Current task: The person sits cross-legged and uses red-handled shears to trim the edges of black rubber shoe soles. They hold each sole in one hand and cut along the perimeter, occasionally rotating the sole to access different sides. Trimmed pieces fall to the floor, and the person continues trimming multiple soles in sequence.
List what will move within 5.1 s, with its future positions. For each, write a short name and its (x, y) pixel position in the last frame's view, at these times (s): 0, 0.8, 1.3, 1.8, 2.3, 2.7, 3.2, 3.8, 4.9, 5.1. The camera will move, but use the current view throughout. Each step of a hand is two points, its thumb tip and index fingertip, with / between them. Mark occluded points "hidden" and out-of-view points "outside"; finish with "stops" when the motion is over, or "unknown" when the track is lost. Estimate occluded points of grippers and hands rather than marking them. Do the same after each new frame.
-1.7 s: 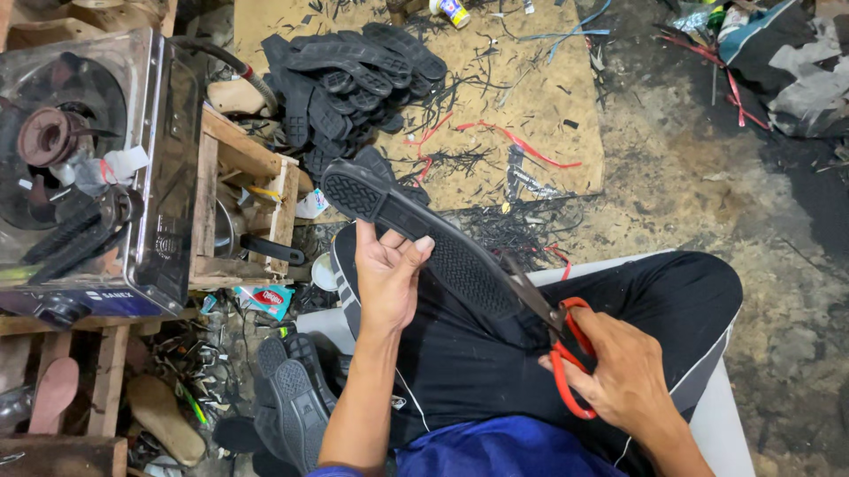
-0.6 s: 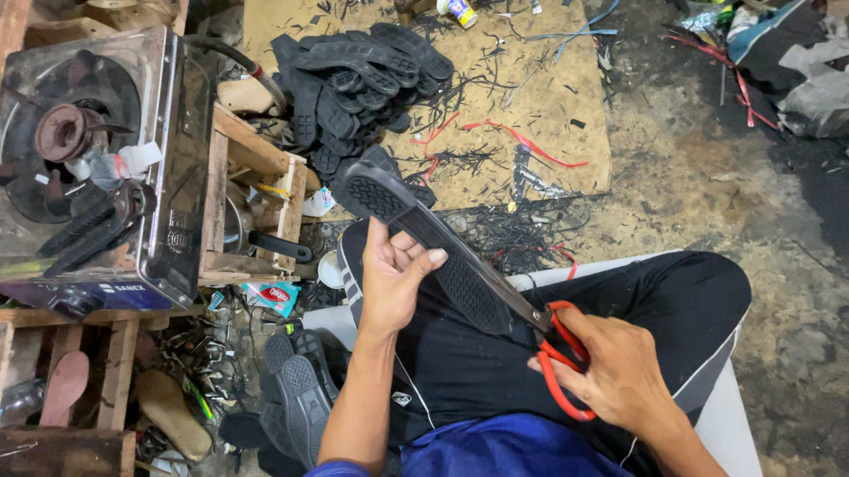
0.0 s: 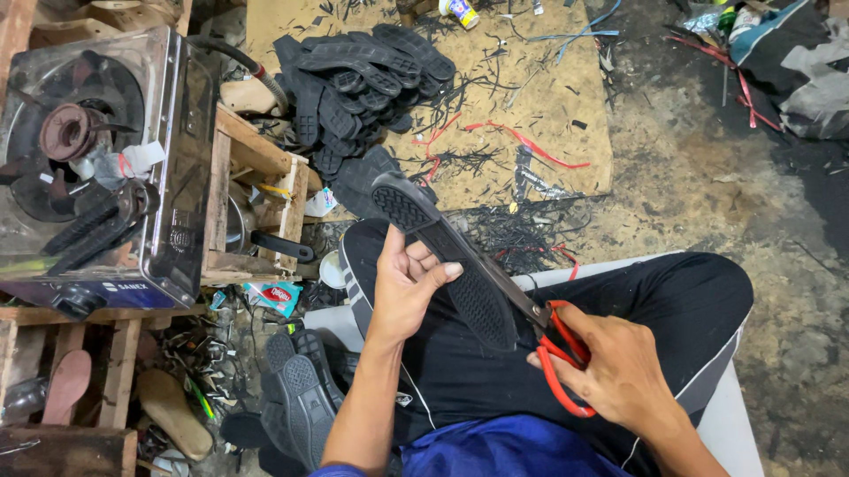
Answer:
red-handled shears: (541, 321) (543, 329) (523, 322) (507, 312) (522, 336) (572, 350) (622, 374) (588, 395) (564, 330) (549, 332)
black rubber shoe sole: (446, 260) (476, 299) (454, 310) (463, 307) (459, 311) (488, 309) (526, 330) (515, 359) (412, 216) (434, 252)
left hand: (455, 268)/(426, 205) (428, 255)/(422, 216) (416, 264)/(413, 231) (446, 288)/(442, 252) (445, 303)/(444, 269) (481, 306)/(487, 274) (513, 328)/(495, 237) (484, 350)/(465, 254) (463, 302)/(454, 252) (449, 287)/(431, 236)
right hand: (533, 359)/(554, 313) (526, 374)/(525, 346) (512, 370)/(539, 319) (494, 364)/(533, 317) (505, 392)/(548, 338) (550, 411)/(606, 356) (620, 438)/(662, 376) outside/(608, 387) (553, 381)/(562, 362) (527, 385)/(559, 325)

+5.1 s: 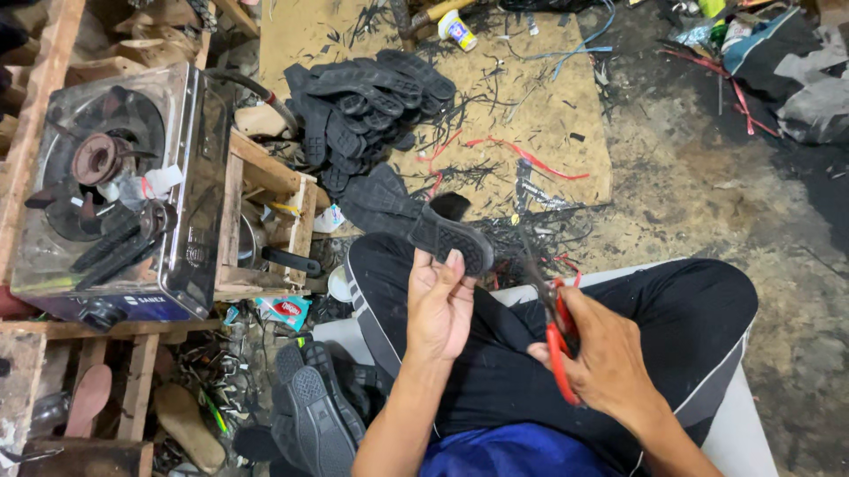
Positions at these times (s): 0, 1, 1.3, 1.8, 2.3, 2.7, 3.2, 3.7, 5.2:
red-handled shears: (548, 302) (520, 294) (527, 301) (509, 313) (519, 300) (573, 249) (522, 290) (517, 299) (527, 324)
black rubber shoe sole: (444, 232) (432, 243) (419, 228) (399, 229) (431, 242) (519, 309) (428, 297) (419, 315) (408, 347)
left hand: (458, 260)/(442, 220) (470, 273)/(448, 233) (458, 270)/(429, 220) (430, 275)/(408, 214) (433, 271)/(446, 250) (480, 288)/(480, 276) (421, 277)/(420, 251) (417, 290)/(424, 267) (418, 324)/(430, 304)
right hand: (530, 349)/(557, 296) (498, 341)/(539, 286) (504, 356)/(551, 315) (499, 369)/(527, 316) (506, 329)/(514, 301) (528, 296)/(543, 257) (514, 330)/(549, 292) (527, 343)/(556, 305) (542, 365)/(565, 316)

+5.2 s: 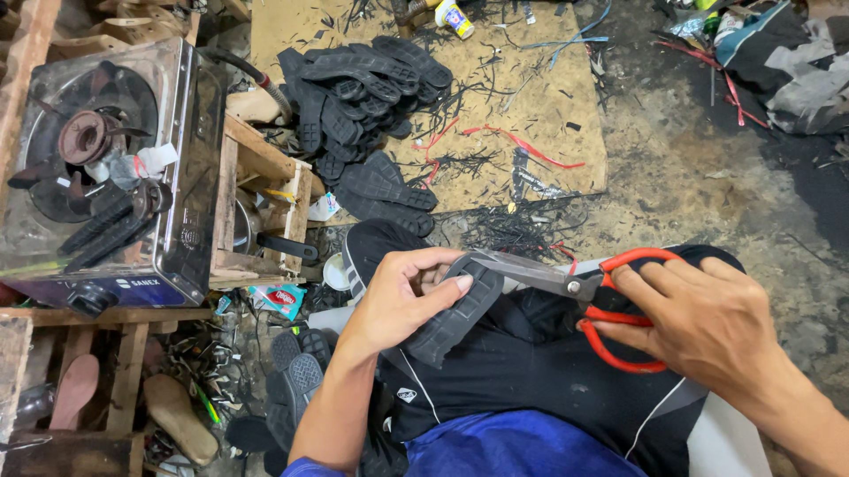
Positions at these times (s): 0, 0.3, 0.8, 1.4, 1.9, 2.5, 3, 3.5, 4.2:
red-handled shears: (576, 286) (576, 288) (608, 261) (547, 265) (563, 261) (520, 269) (518, 281) (535, 269) (529, 229)
black rubber shoe sole: (455, 310) (454, 315) (445, 117) (409, 209) (446, 240) (453, 263) (449, 267) (441, 270) (462, 249)
left hand: (466, 285)/(476, 266) (469, 292)/(480, 273) (402, 219)/(384, 188) (443, 223)/(404, 178) (427, 221)/(414, 203) (456, 251)/(452, 229) (450, 257)/(449, 235) (417, 238)/(428, 212) (461, 235)/(459, 207)
right hand: (593, 327)/(619, 276) (602, 326)/(622, 275) (589, 298)/(603, 274) (543, 301)/(560, 270) (530, 300)/(541, 279) (510, 320)/(540, 273) (514, 334)/(531, 288) (508, 318)/(519, 295) (503, 273)/(510, 265)

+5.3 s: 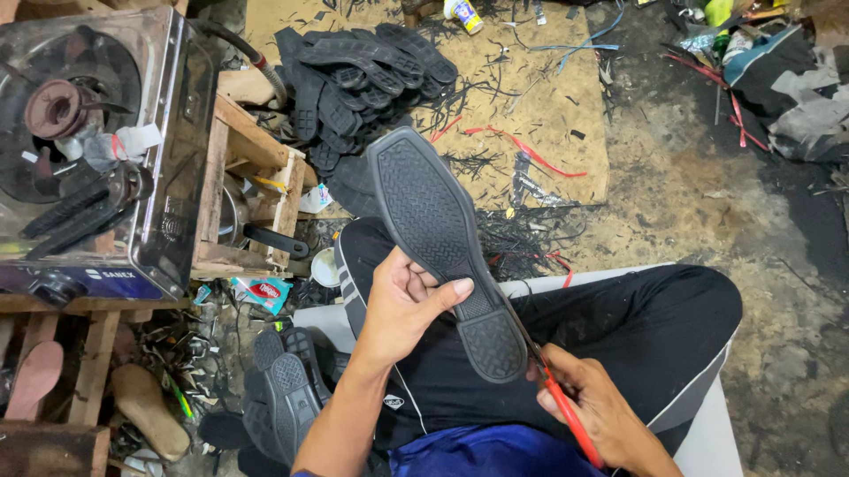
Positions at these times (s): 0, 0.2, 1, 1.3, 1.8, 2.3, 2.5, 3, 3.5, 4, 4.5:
red-handled shears: (540, 362) (542, 365) (553, 382) (553, 375) (545, 338) (526, 347) (521, 344) (515, 333) (515, 337) (504, 336) (505, 328)
black rubber shoe sole: (444, 252) (445, 257) (476, 278) (479, 296) (490, 310) (445, 290) (435, 291) (455, 309) (447, 306) (445, 315) (447, 317)
left hand: (463, 286)/(453, 242) (461, 286)/(453, 248) (479, 294)/(473, 259) (478, 294)/(464, 246) (487, 309)/(477, 257) (437, 285)/(424, 249) (428, 281)/(410, 241) (456, 309)/(435, 261) (433, 300)/(432, 260) (437, 304)/(431, 271) (437, 304)/(433, 273)
right hand: (534, 394)/(539, 381) (536, 397)/(546, 392) (533, 381)/(530, 386) (525, 382)/(530, 380) (536, 358)/(555, 355) (519, 406)/(530, 359) (507, 412)/(531, 345) (494, 394)/(535, 331) (502, 400)/(538, 345) (487, 403)/(522, 335) (486, 391)/(525, 335)

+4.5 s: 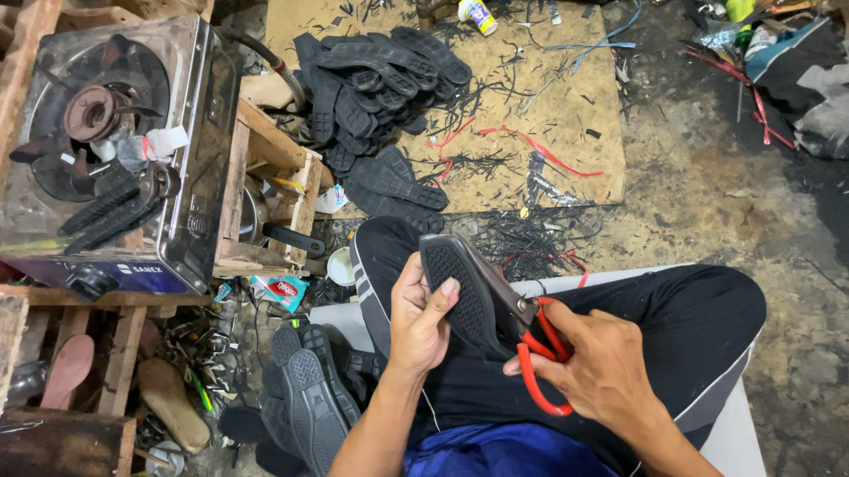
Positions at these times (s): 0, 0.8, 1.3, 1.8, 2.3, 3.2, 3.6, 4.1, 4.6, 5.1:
red-handled shears: (521, 309) (541, 292) (515, 303) (511, 305) (524, 307) (568, 333) (583, 309) (612, 292) (541, 295) (532, 300)
black rubber shoe sole: (464, 297) (466, 286) (463, 296) (466, 301) (473, 297) (473, 326) (461, 314) (407, 138) (447, 246) (450, 257)
left hand: (455, 284)/(451, 255) (447, 269)/(447, 247) (447, 282)/(443, 260) (453, 284)/(452, 261) (458, 282)/(458, 259) (469, 321)/(476, 298) (457, 310)/(462, 290) (326, 223)/(292, 207) (470, 271)/(443, 233) (469, 277)/(438, 238)
right hand: (503, 369)/(541, 315) (528, 331)/(549, 336) (497, 360)/(534, 300) (491, 366)/(534, 308) (517, 367)/(547, 312) (581, 399)/(606, 330) (592, 367)/(613, 317) (594, 336)/(601, 316) (522, 361)/(562, 301) (509, 363)/(552, 291)

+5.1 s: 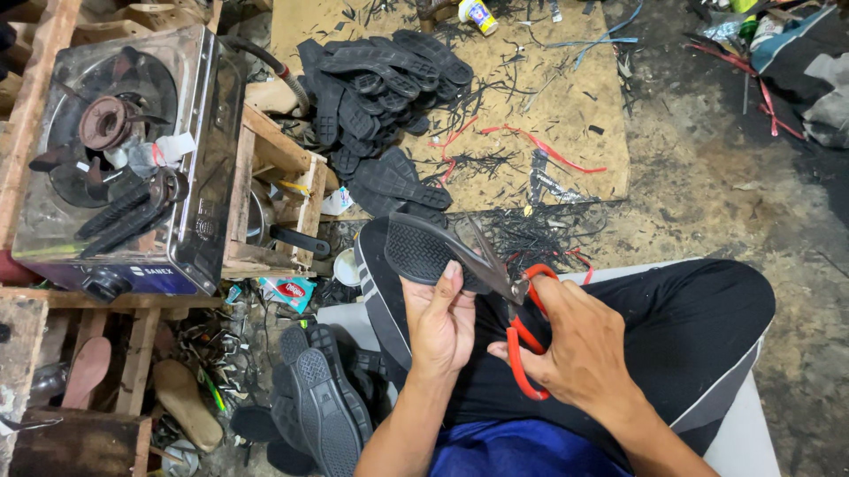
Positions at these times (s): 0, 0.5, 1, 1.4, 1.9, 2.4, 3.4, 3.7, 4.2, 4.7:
red-handled shears: (513, 291) (520, 302) (538, 303) (521, 311) (522, 312) (517, 319) (507, 316) (511, 321) (522, 296) (522, 313)
black rubber shoe sole: (435, 252) (418, 241) (420, 241) (416, 241) (423, 242) (398, 237) (407, 246) (400, 246) (460, 324) (441, 316)
left hand: (452, 270)/(424, 234) (448, 267)/(416, 227) (445, 269)/(424, 230) (447, 276)/(419, 231) (454, 289)/(427, 237) (431, 276)/(397, 219) (420, 282)/(403, 233) (423, 280)/(411, 244) (466, 303)/(468, 289) (410, 288)/(400, 250)
right hand: (492, 352)/(532, 282) (503, 362)/(540, 305) (526, 363)/(549, 302) (509, 376)/(536, 304) (513, 372)/(544, 318) (506, 381)/(534, 314) (502, 369)/(528, 333) (504, 365)/(535, 339) (557, 333)/(499, 338) (488, 372)/(493, 341)

